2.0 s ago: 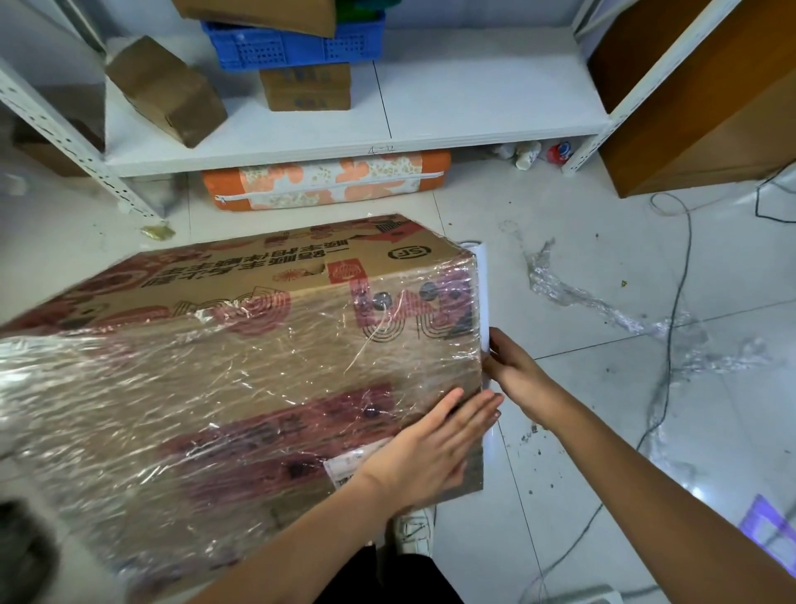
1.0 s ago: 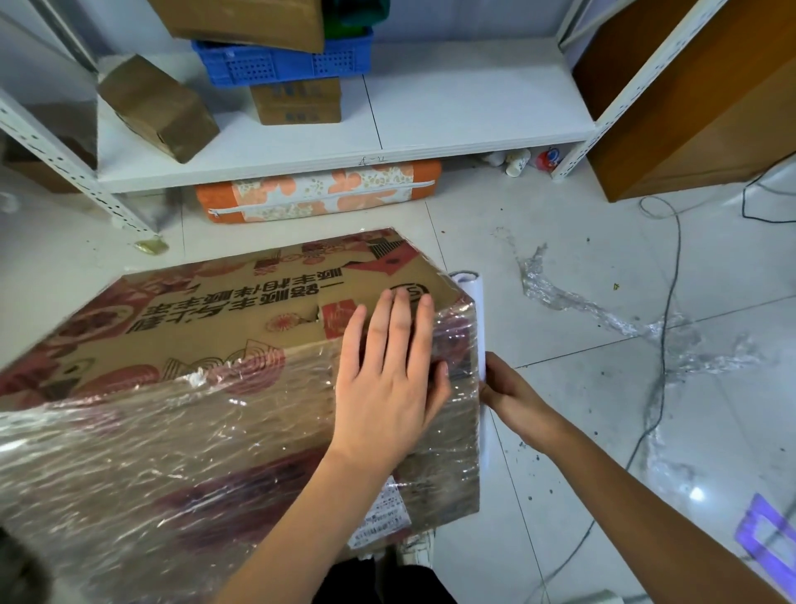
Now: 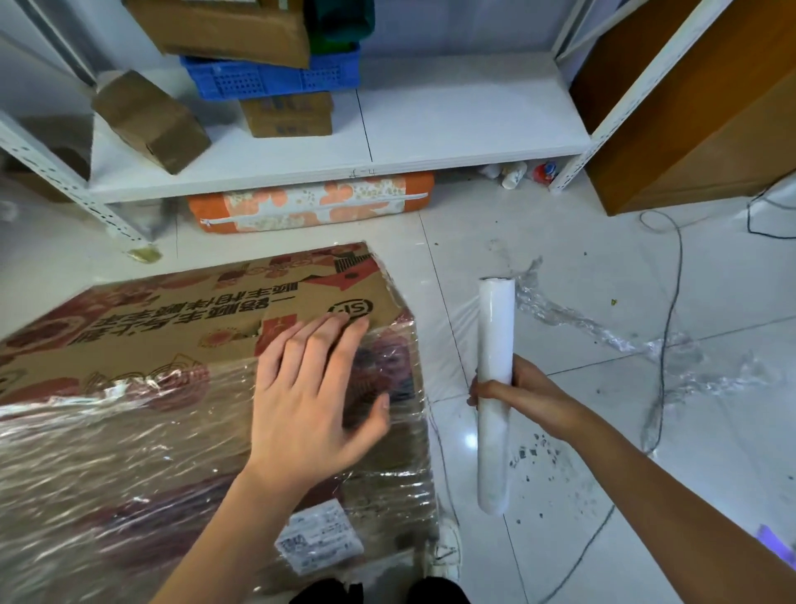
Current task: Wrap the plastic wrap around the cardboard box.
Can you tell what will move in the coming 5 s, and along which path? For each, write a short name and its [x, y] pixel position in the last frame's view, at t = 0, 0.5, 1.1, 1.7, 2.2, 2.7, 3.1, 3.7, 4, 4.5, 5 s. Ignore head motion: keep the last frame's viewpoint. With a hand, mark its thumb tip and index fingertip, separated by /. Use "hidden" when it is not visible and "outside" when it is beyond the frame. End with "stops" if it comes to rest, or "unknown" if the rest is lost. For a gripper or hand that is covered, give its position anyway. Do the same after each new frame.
large printed cardboard box: [218, 423] [219, 429] [196, 402] [254, 357] [254, 371] [238, 388] [234, 393] [207, 406] [177, 425] [105, 483] [9, 547]
roll of plastic wrap: [495, 396] [481, 365] [467, 349] [467, 342] [442, 323] [423, 317] [401, 315] [410, 281] [414, 292] [366, 281] [311, 269]
left hand: [382, 377]/[354, 315] [376, 342]/[344, 289] [373, 337]/[347, 284] [371, 347]/[348, 286] [380, 351]/[349, 290] [379, 364]/[352, 305] [378, 364]/[353, 311] [388, 370]/[363, 323] [323, 354]/[292, 309] [127, 360]/[66, 299] [84, 374]/outside
right hand: [472, 389]/[474, 376] [477, 363]/[462, 344] [450, 348]/[448, 315] [447, 353]/[438, 335] [430, 335]/[421, 314] [414, 336]/[401, 317] [394, 334]/[369, 323] [411, 321]/[395, 320] [408, 297]/[398, 295] [338, 286]/[336, 278] [275, 276]/[278, 270]

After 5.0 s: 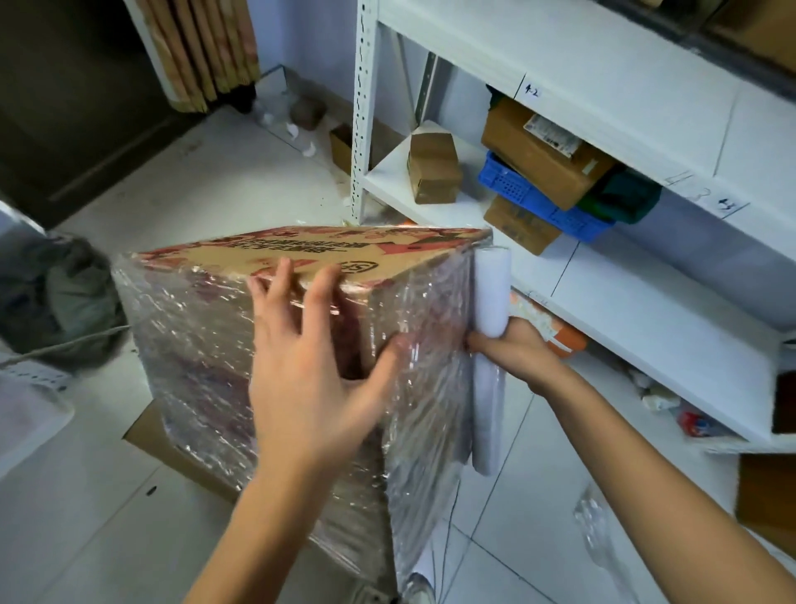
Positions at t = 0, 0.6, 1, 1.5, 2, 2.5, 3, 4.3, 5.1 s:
large printed cardboard box: [317, 386] [346, 405] [337, 390] [322, 394] [283, 406] [276, 403] [315, 400] [334, 450] [323, 440]
roll of plastic wrap: [490, 355] [517, 387] [454, 391] [428, 398] [397, 410] [417, 404] [464, 372] [490, 374] [472, 368]
left hand: [408, 340]/[340, 258] [290, 309]/[245, 255] [229, 262]/[204, 190] [288, 318]/[250, 268] [233, 332]/[196, 278] [226, 337]/[188, 286] [225, 349]/[183, 299] [256, 415]/[199, 365] [435, 333]/[401, 283]
right hand: [466, 339]/[468, 336] [485, 360]/[493, 354] [419, 352]/[433, 345] [388, 360]/[402, 360] [343, 399]/[373, 355] [383, 372]/[389, 347] [410, 354]/[433, 339] [472, 321]/[473, 345] [447, 331]/[456, 343]

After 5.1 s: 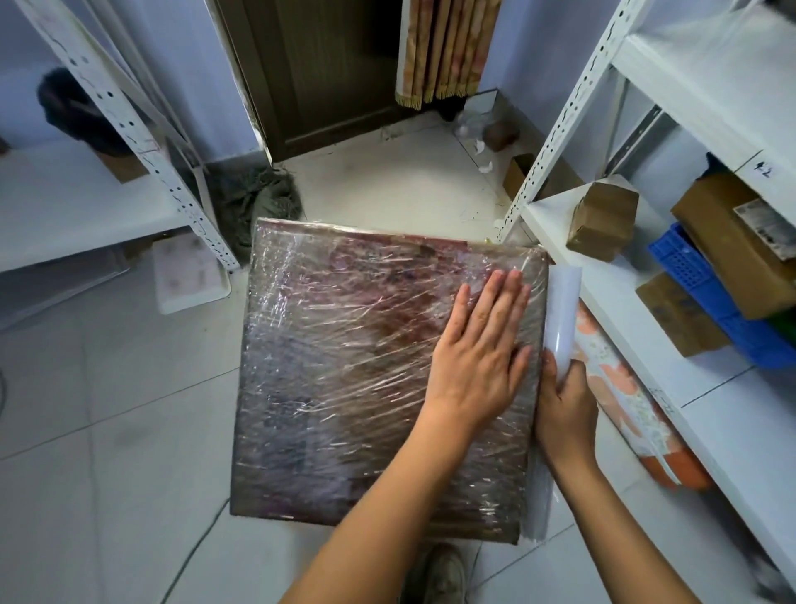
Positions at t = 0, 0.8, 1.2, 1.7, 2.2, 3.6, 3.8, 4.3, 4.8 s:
large printed cardboard box: [392, 380] [399, 362] [392, 366] [394, 365] [395, 370] [418, 407] [439, 410] [449, 400] [444, 400]
roll of plastic wrap: [551, 399] [555, 381] [552, 388] [556, 383] [564, 391] [568, 371] [592, 345] [609, 332] [596, 332]
left hand: [531, 343]/[521, 284] [433, 445]/[421, 387] [426, 447]/[414, 394] [389, 402]/[346, 352] [347, 362]/[293, 326] [378, 429]/[303, 411] [417, 471]/[350, 457] [436, 477]/[375, 470] [430, 487]/[364, 488]
right hand: [543, 349]/[546, 371] [547, 331]/[545, 361] [548, 339]/[545, 363] [553, 342]/[543, 358] [547, 370]/[556, 360] [550, 372]/[544, 359] [565, 381]/[556, 375] [576, 382]/[568, 386] [572, 386]/[569, 390]

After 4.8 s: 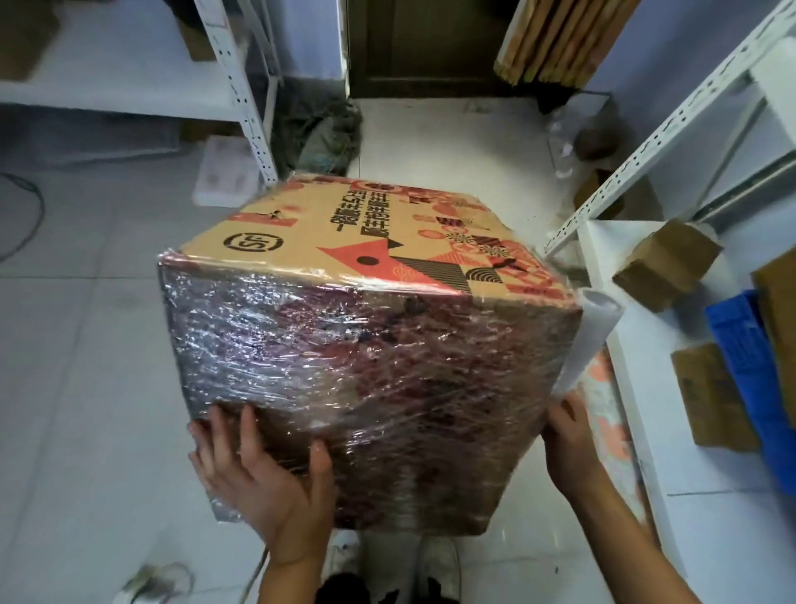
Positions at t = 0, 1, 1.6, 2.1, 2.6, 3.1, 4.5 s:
large printed cardboard box: [371, 349] [378, 341] [377, 338] [370, 322] [371, 291] [371, 265] [357, 217]
roll of plastic wrap: [582, 349] [610, 329] hidden hidden [536, 302] [526, 299] [505, 207]
left hand: [311, 428]/[242, 399] [303, 443]/[251, 416] [307, 447]/[256, 414] [309, 386]/[253, 343] [304, 301]/[246, 252] [312, 278]/[256, 227] [419, 193]/[338, 166]
right hand: [530, 399]/[522, 401] [534, 410]/[524, 408] [527, 409]/[521, 410] [531, 350]/[520, 350] [520, 283]/[514, 272] [515, 279]/[510, 263] [482, 197]/[476, 187]

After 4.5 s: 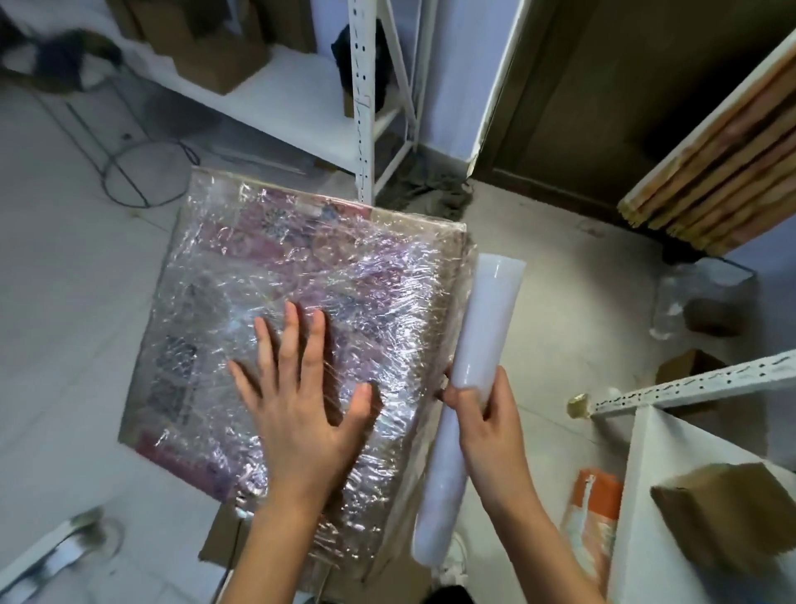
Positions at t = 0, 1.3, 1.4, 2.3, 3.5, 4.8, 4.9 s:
large printed cardboard box: [298, 367] [162, 445] [160, 437] [220, 355] [208, 422] [238, 422] [239, 422]
roll of plastic wrap: [466, 408] [325, 386] [321, 388] [332, 348] [288, 334] [342, 314] [338, 314]
left hand: [365, 370]/[316, 308] [217, 389]/[69, 367] [200, 388]/[49, 372] [160, 390]/outside [85, 532]/outside [147, 562]/[43, 552] [149, 566]/[47, 555]
right hand: [448, 387]/[449, 373] [277, 391]/[314, 366] [270, 399]/[290, 373] [291, 375]/[297, 342] [278, 374]/[290, 322] [323, 323]/[336, 319] [332, 320]/[327, 323]

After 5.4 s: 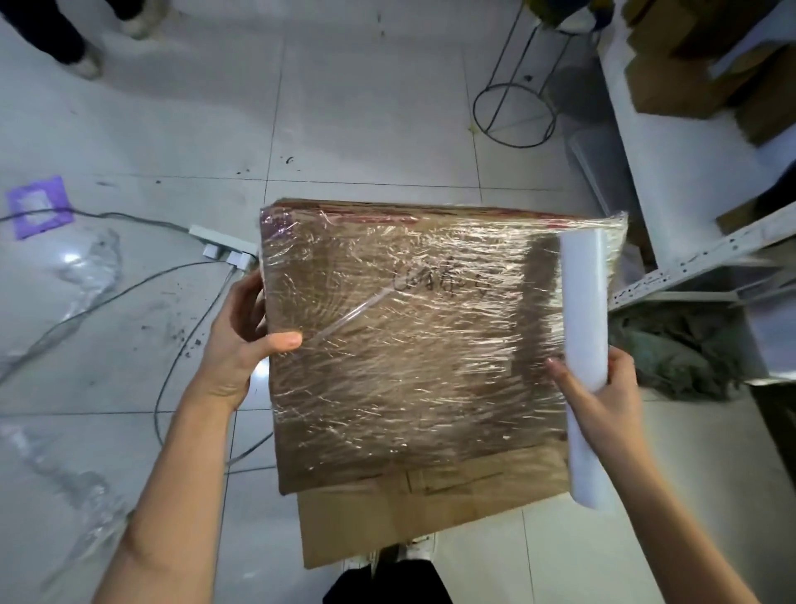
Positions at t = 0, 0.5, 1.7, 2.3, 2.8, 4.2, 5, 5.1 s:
large printed cardboard box: [433, 342] [429, 343] [411, 353] [397, 337] [385, 334] [387, 341] [393, 349] [402, 345]
roll of plastic wrap: [587, 365] [605, 359] [591, 351] [578, 325] [574, 317] [613, 357] [610, 352] [605, 350]
left hand: [301, 344]/[282, 275] [293, 348]/[273, 281] [399, 309]/[386, 249] [448, 314]/[449, 259] [492, 390]/[509, 341] [512, 259]/[477, 233] [533, 298]/[488, 269] [534, 301]/[491, 269]
right hand: [550, 360]/[585, 354] [603, 345]/[602, 372] [573, 360]/[581, 356] [560, 333]/[571, 328] [557, 327]/[570, 327] [569, 363]/[625, 334] [597, 365]/[599, 339] [593, 365]/[597, 339]

